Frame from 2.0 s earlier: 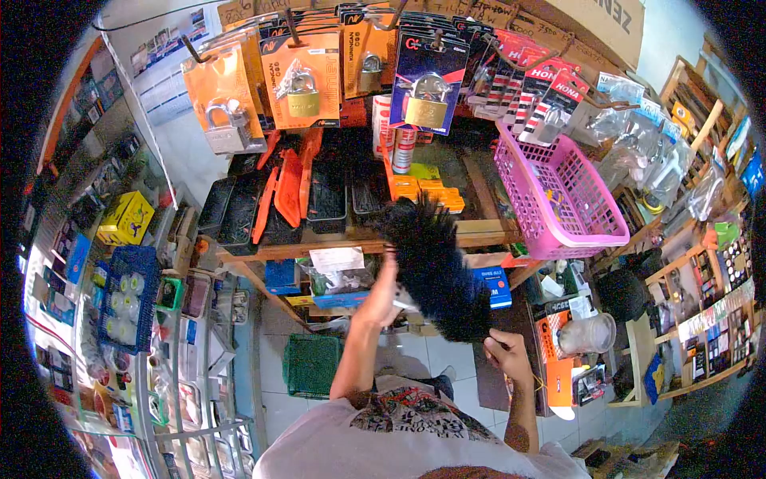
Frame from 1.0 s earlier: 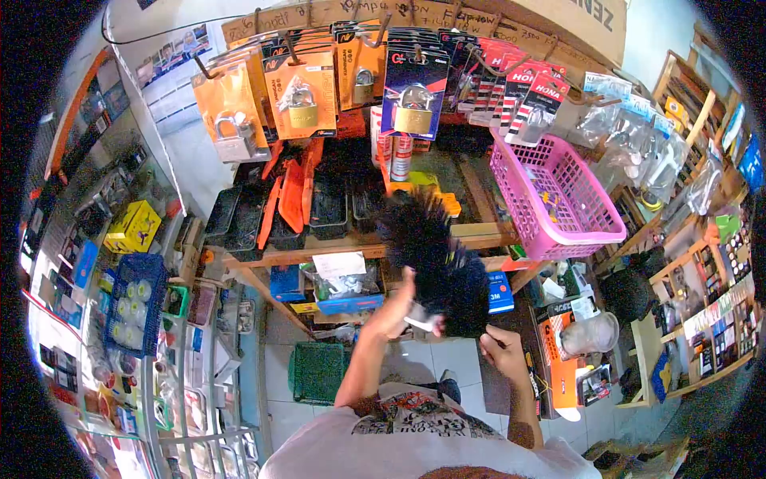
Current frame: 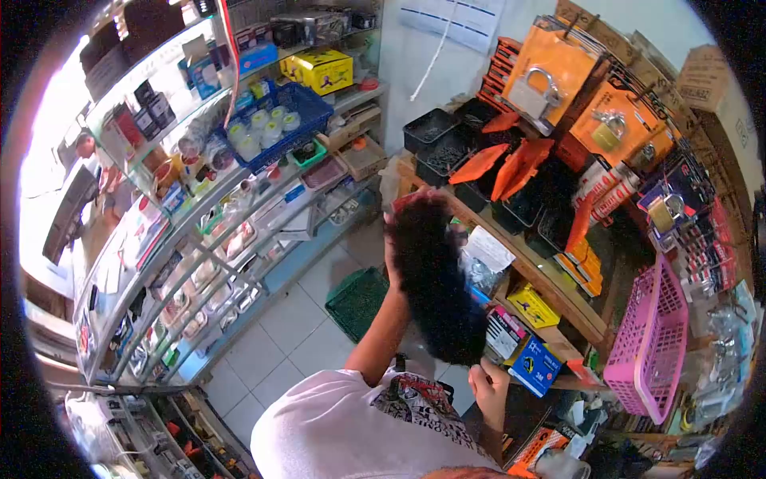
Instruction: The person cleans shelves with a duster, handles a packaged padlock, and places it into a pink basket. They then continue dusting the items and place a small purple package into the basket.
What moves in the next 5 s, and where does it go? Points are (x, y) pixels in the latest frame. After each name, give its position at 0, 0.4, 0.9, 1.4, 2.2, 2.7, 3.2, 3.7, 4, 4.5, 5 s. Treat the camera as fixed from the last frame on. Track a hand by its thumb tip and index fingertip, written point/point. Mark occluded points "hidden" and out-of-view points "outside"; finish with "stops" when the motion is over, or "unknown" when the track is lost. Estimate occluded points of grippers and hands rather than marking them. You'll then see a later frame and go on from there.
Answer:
black feather duster with pink handle: (436, 285) (424, 294) (390, 310) (432, 343) (458, 361) (465, 354) (472, 329) (491, 342) (475, 388) (471, 414) (481, 394)
HONA padlock in red and white pack: (416, 204) (399, 207) (344, 231) (392, 280) (410, 358) (410, 338) (419, 310) (450, 318) (467, 364) (488, 386) (485, 372)
left hand: (391, 211)/(440, 197) (365, 211)/(415, 194) (320, 234)/(368, 214) (364, 283)/(410, 259) (372, 356)/(424, 328) (369, 341)/(399, 311) (387, 301)/(428, 275) (415, 311)/(454, 283) (443, 357)/(479, 334) (463, 381)/(504, 362) (472, 377)/(506, 362)
right hand: (475, 367)/(474, 378) (464, 367)/(471, 382) (460, 365)/(469, 379) (496, 394)/(501, 405) (502, 423)/(508, 429) (508, 414)/(515, 423) (505, 400)/(510, 411) (513, 413)/(517, 423) (527, 429)/(531, 435) (535, 440)/(534, 446) (524, 442)/(521, 448)

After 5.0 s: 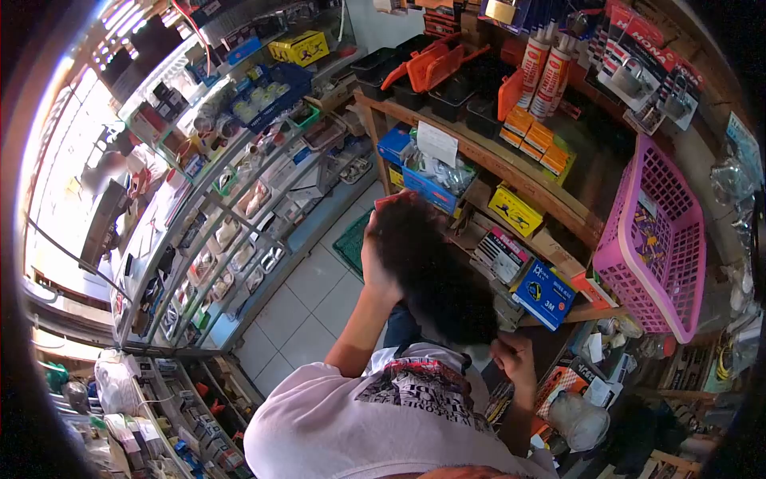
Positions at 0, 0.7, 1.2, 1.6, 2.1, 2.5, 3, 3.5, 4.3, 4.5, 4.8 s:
black feather duster with pink handle: (436, 275) (456, 278) (481, 267) (486, 268) (485, 279) (485, 274) (471, 291) (455, 306) (472, 298) (478, 295) (470, 302)
HONA padlock in red and white pack: (389, 206) (423, 209) (431, 233) (442, 236) (442, 252) (444, 253) (451, 217) (446, 231) (454, 223) (462, 223) (467, 231)
left hand: (376, 211)/(413, 198) (408, 209)/(449, 204) (416, 210)/(446, 198) (431, 215)/(462, 206) (437, 222)/(466, 213) (437, 228)/(462, 218) (426, 216)/(463, 205) (422, 218)/(459, 212) (435, 211)/(470, 203) (446, 211)/(478, 204) (457, 216)/(484, 209)
right hand: (496, 345)/(495, 354) (513, 347)/(510, 356) (519, 345)/(516, 355) (525, 348)/(522, 358) (524, 358)/(523, 366) (524, 355)/(522, 363) (520, 366)/(518, 371) (519, 366)/(518, 370) (522, 368)/(521, 374) (521, 368)/(520, 373) (526, 361)/(524, 367)

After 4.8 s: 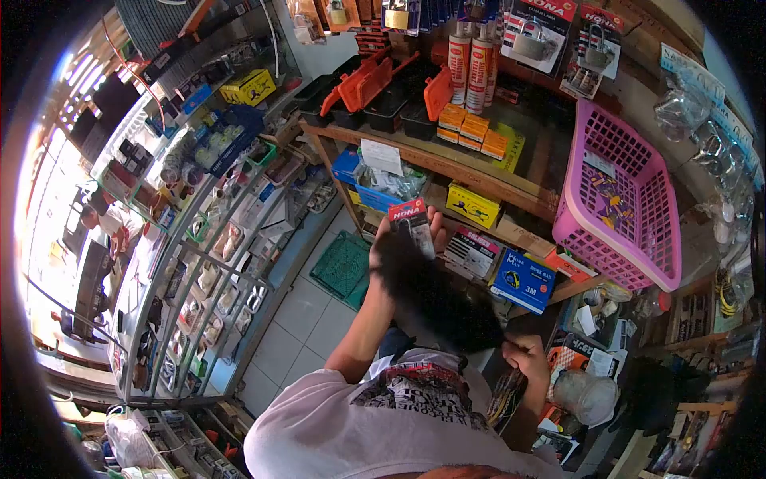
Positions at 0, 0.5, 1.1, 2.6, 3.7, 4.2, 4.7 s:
black feather duster with pink handle: (437, 299) (450, 276) (422, 290) (429, 278) (442, 242) (426, 252) (428, 283)
HONA padlock in red and white pack: (412, 230) (391, 223) (398, 223) (418, 218) hidden hidden (395, 212)
left hand: (399, 219)/(424, 206) (389, 213)/(413, 206) (359, 216)/(404, 202) (380, 216)/(411, 196) (420, 238)/(457, 228) (420, 246)/(454, 239) (362, 212)/(402, 196)
right hand: (506, 347)/(505, 353) (509, 341)/(510, 354) (489, 349)/(486, 350) (488, 337)/(491, 351) (473, 319)/(471, 333) (467, 319)/(466, 333) (469, 350)/(465, 358)

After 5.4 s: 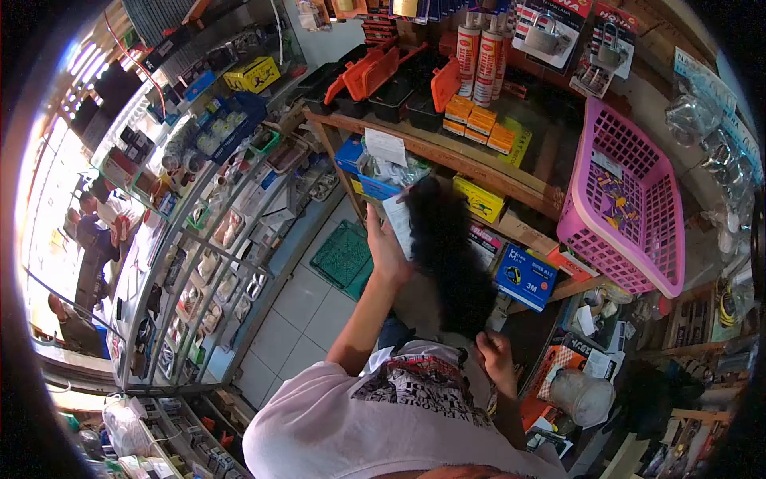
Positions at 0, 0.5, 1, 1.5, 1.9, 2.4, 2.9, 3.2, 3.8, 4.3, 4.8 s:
black feather duster with pink handle: (450, 259) (429, 268) (445, 259) (447, 264) (447, 264) (430, 274) (451, 260) (435, 263) (432, 270) (454, 259) (441, 263)
HONA padlock in red and white pack: (401, 222) (420, 200) (400, 224) (405, 230) (404, 231) (409, 201) (408, 228) (409, 228) (411, 230) (413, 232) hidden
left hand: (371, 203)/(413, 188) (383, 204)/(417, 191) (378, 203)/(426, 188) (378, 204)/(419, 191) (381, 203)/(419, 189) (371, 200)/(418, 185) (387, 206)/(426, 196) (411, 222)/(436, 209) (396, 207)/(433, 198) (390, 202)/(431, 190) (406, 211)/(436, 198)

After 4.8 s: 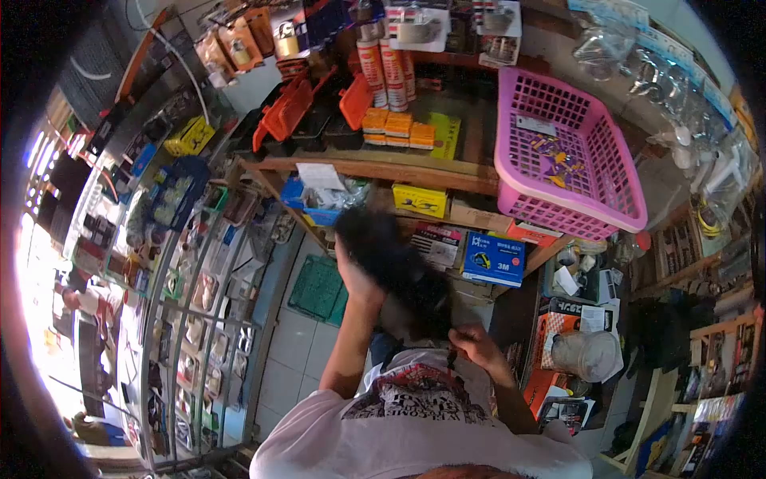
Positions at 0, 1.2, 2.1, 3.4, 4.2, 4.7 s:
black feather duster with pink handle: (395, 271) (467, 137) (459, 132) (472, 124) stops
HONA padlock in red and white pack: hidden (352, 194) (356, 188) (515, 46) (513, 4) (502, 20)
left hand: (342, 231)/(366, 212) (346, 185)/(346, 172) (346, 181)/(354, 175) (497, 46)/(496, 26) outside (495, 24)/(498, 24)
right hand: (450, 332)/(455, 348) (462, 193)/(476, 182) (447, 173)/(464, 172) (511, 69)/(511, 48) (523, 18)/(510, 14) (512, 33)/(503, 22)

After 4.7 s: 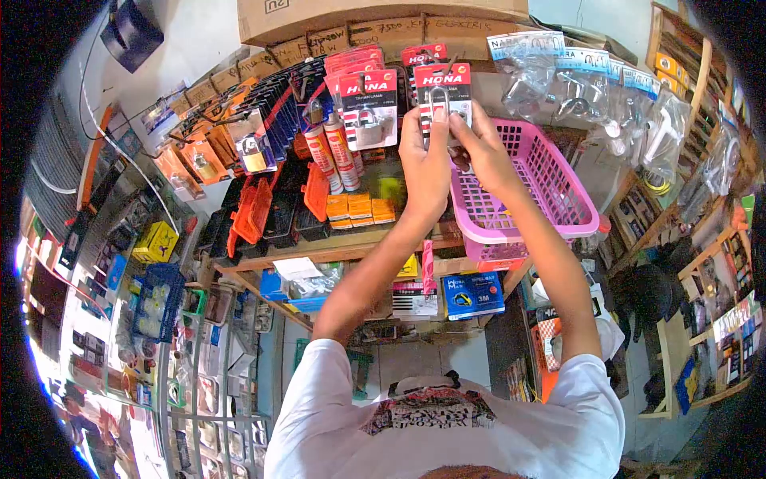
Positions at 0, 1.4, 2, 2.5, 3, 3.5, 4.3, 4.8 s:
black feather duster with pink handle: (429, 245) (429, 245) (429, 245) (429, 245) (429, 245) (429, 245) (394, 200) (392, 284)
HONA padlock in red and white pack: (443, 103) (430, 83) stops
HONA padlock in red and white pack: (474, 166) (474, 166) (472, 166) (485, 153) (509, 184) (404, 331) (330, 336) (297, 338)
left hand: (440, 113)/(440, 108) (432, 166)/(428, 150) (414, 329)/(421, 323) (402, 325)/(411, 321) (424, 324)/(435, 319) (382, 315)/(415, 303) (295, 334)/(323, 311) (266, 341)/(286, 316)
right hand: (454, 116)/(443, 104) (474, 136)/(470, 142) (494, 175)/(486, 169) (497, 153)/(497, 147) (532, 181)/(522, 179) (423, 331)/(411, 328) (426, 231)/(412, 240) (439, 355)/(442, 360)

